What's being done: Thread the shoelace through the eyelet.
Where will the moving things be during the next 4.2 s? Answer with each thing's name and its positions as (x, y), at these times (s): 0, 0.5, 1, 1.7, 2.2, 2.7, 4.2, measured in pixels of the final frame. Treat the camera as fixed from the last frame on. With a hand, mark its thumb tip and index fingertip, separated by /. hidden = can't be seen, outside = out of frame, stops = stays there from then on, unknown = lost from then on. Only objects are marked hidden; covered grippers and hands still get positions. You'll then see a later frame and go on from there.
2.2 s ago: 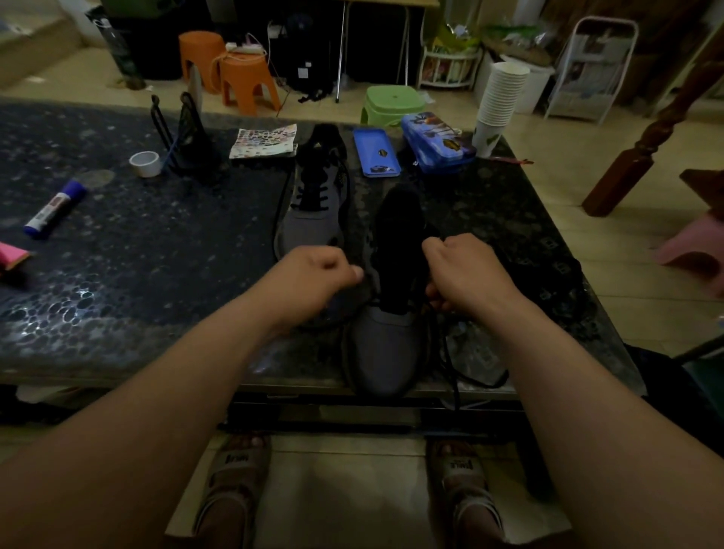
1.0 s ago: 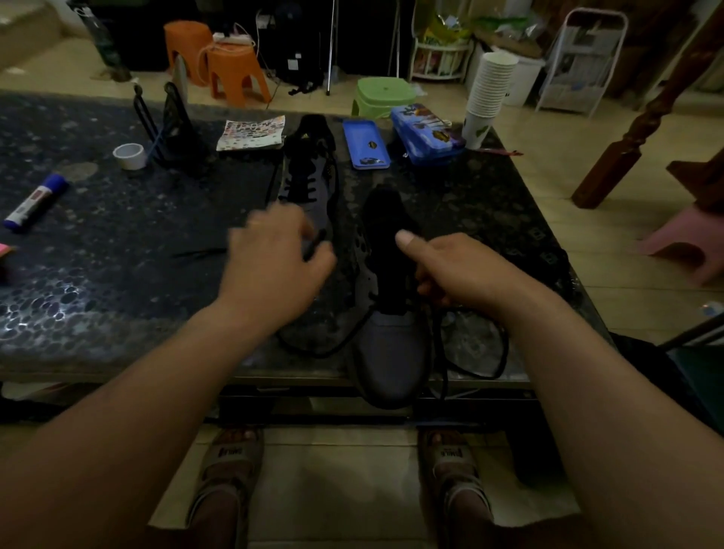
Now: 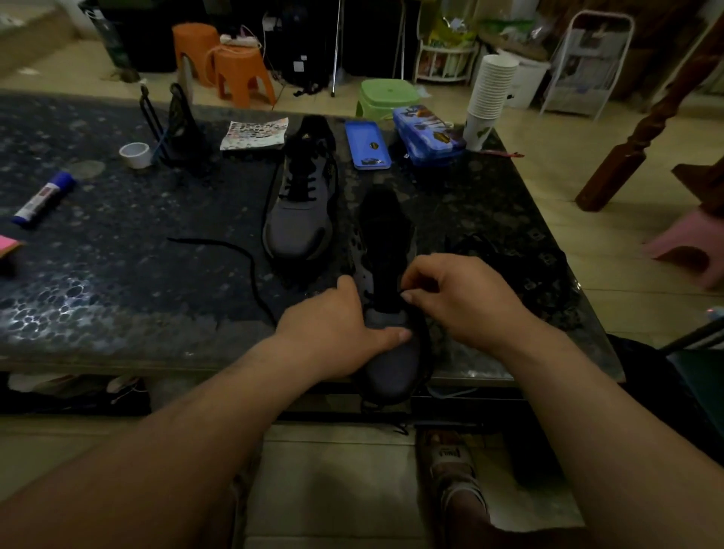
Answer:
gray sneaker: (385, 297) (385, 297) (384, 289) (391, 280) (390, 281) (390, 281) (384, 275)
black shoelace: (396, 300) (399, 305) (400, 293) (400, 290) (418, 291) (452, 315) (382, 295)
left hand: (406, 332)/(355, 306) (399, 327)/(353, 298) (399, 319)/(355, 289) (401, 308)/(359, 280) (403, 307)/(358, 279) (405, 305)/(358, 276) (391, 302)/(357, 301)
right hand: (405, 293)/(405, 287) (408, 295)/(405, 312) (399, 283)/(409, 299) (401, 282)/(425, 304) (418, 266)/(434, 287) (482, 210)/(490, 226) (376, 273)/(388, 279)

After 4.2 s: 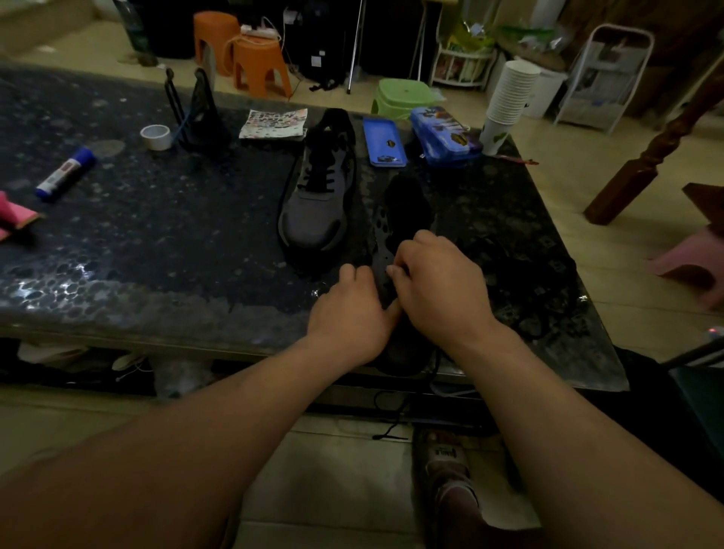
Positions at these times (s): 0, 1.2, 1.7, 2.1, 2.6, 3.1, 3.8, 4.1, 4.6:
black shoelace: (396, 289) (423, 299) (445, 303) (417, 285) (397, 267) (389, 273) (386, 288) (348, 275) (425, 284)
left hand: (403, 296)/(370, 294) (411, 292)/(369, 283) (409, 282)/(370, 260) (367, 260)/(382, 267) (383, 247)/(383, 266) (386, 257)/(372, 270) (384, 263)/(363, 279) (329, 189)/(323, 199) (387, 270)/(384, 248)
right hand: (391, 266)/(402, 273) (400, 271)/(399, 287) (456, 295)/(455, 327) (439, 250)/(443, 276) (407, 249)/(435, 266) (406, 248)/(434, 267) (404, 250)/(431, 263) (405, 250)/(432, 263) (422, 252)/(436, 275)

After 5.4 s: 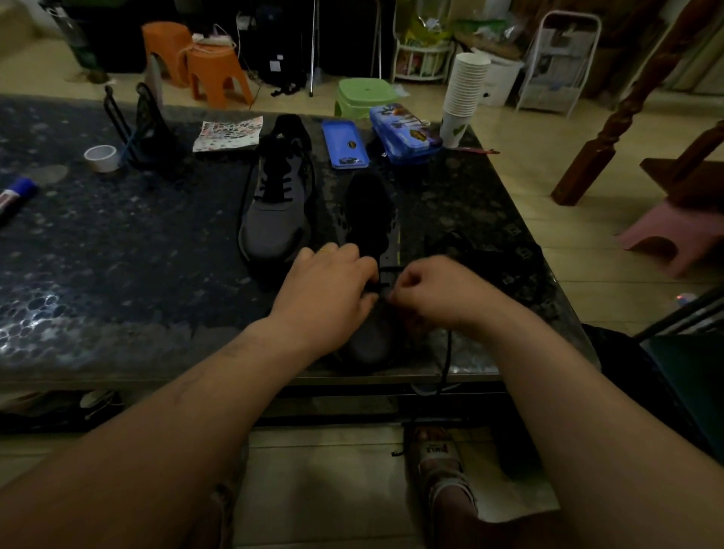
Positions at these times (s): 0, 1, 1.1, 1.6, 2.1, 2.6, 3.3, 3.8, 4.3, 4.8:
black shoelace: (402, 277) (334, 301) (305, 331) (372, 293) (392, 293) (369, 292) (369, 284) (386, 287) (381, 302) (377, 289)
left hand: (378, 291)/(375, 275) (382, 246)/(377, 253) (342, 213)/(325, 224) (343, 348)/(330, 368) (361, 288)/(332, 286) (352, 264)/(339, 291) (363, 297)/(334, 296) (363, 283)/(345, 296) (358, 260)/(338, 279) (373, 295)/(348, 306)
right hand: (392, 286)/(400, 293) (341, 311)/(399, 290) (341, 308)/(399, 289) (398, 297)/(393, 321) (391, 283)/(395, 298) (400, 298)/(408, 307) (390, 282)/(406, 293) (400, 274)/(409, 291) (412, 290)/(414, 304) (397, 282)/(406, 303)

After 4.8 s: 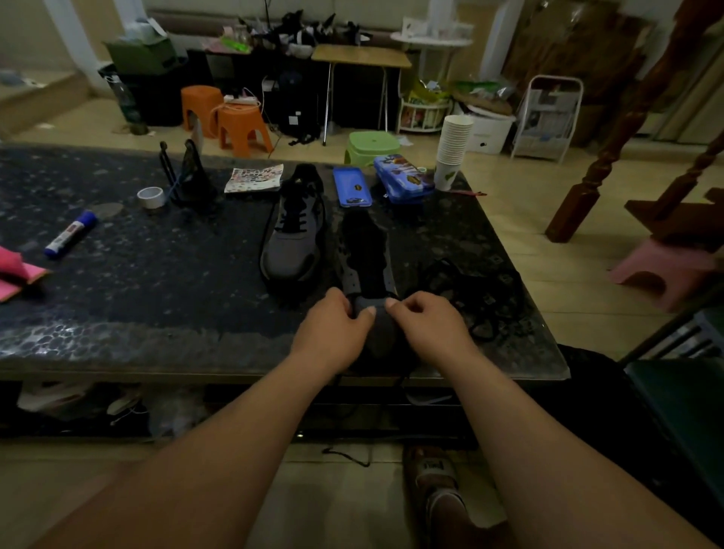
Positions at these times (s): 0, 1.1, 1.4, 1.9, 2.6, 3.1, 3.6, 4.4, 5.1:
gray sneaker: (369, 290) (367, 294) (370, 291) (362, 299) (362, 299) (362, 299) (359, 291) (355, 279) (369, 219)
black shoelace: (373, 300) (342, 308) (366, 306) (343, 345) (345, 317) (284, 298) (208, 262) (187, 299) (187, 299)
left hand: (370, 304)/(350, 313) (322, 264)/(315, 276) (364, 306)/(346, 304) (350, 296)/(360, 315) (336, 251)/(348, 261) (292, 286)/(298, 294) (150, 233)/(168, 240) (301, 274)/(273, 239) (315, 264)/(264, 235)
right hand: (390, 294)/(398, 313) (387, 304)/(403, 305) (386, 303)/(402, 304) (403, 305)/(396, 314) (340, 244)/(322, 265) (256, 216)/(241, 231) (215, 222)/(211, 235) (324, 345)/(342, 293) (342, 256)/(356, 230)

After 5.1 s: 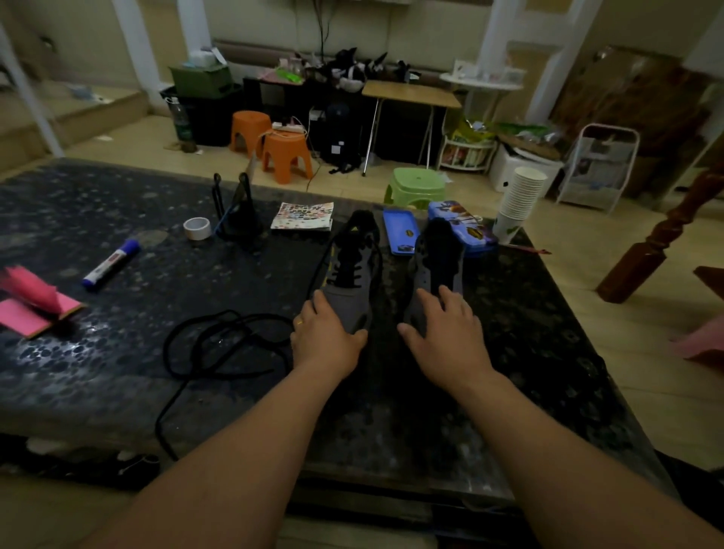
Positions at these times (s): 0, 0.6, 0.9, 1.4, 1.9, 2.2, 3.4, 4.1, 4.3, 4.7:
gray sneaker: (346, 281) (386, 379) (383, 388) stops
black shoelace: (346, 268) (346, 268) (346, 268) (346, 268) (386, 366) (388, 354) (412, 330) (451, 337) (417, 360) (377, 346)
left hand: (368, 328)/(314, 288) (397, 455)/(352, 417) (365, 355)/(363, 321) (371, 322)/(379, 301) (388, 330)/(392, 312) (384, 315)/(384, 319) (376, 308)/(370, 323) (376, 314)/(371, 328) (391, 322)/(378, 331) (358, 308)/(361, 317)
right hand: (403, 324)/(419, 293) (384, 403)/(404, 397) (425, 357)/(427, 327) (440, 331)/(445, 325) (403, 338)/(414, 339) (413, 331)/(424, 335) (450, 307)/(446, 331) (534, 304)/(543, 327) (471, 364)/(485, 373) (395, 352)/(419, 366)

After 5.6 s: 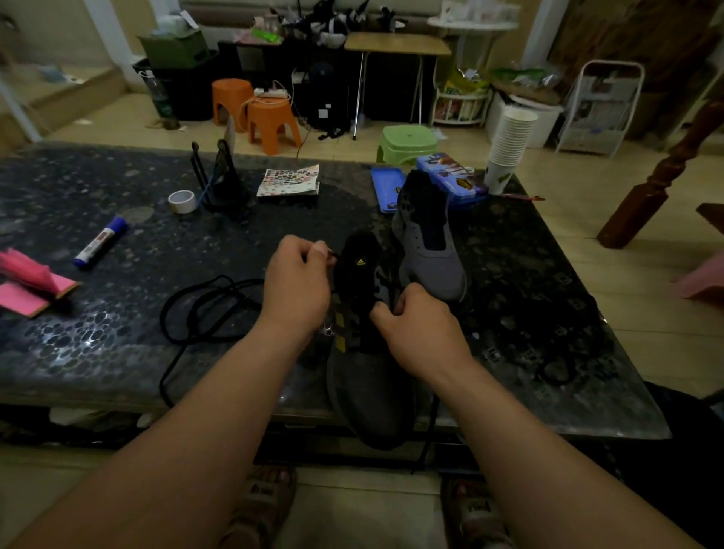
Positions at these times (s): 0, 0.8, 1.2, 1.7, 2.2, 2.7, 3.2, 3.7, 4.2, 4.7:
black shoelace: (353, 292) (368, 313) (349, 297) (369, 312) (373, 310) (373, 307) (367, 303) (347, 308) (360, 304) (360, 306)
left hand: (316, 242)/(322, 256) (352, 284)/(352, 250) (319, 234)/(324, 251) (355, 266)/(357, 270) (367, 284)/(351, 282) (363, 275)/(355, 276) (360, 268)/(366, 282) (365, 258)/(370, 292) (354, 263)/(340, 297) (348, 271)/(349, 311)
right hand: (377, 299)/(399, 312) (388, 293)/(406, 295) (399, 289)/(407, 288) (394, 297)/(405, 296) (383, 285)/(393, 281) (387, 286)/(383, 263) (381, 289)/(378, 263) (347, 311)/(338, 307) (374, 271)/(359, 286) (363, 273)/(357, 291)

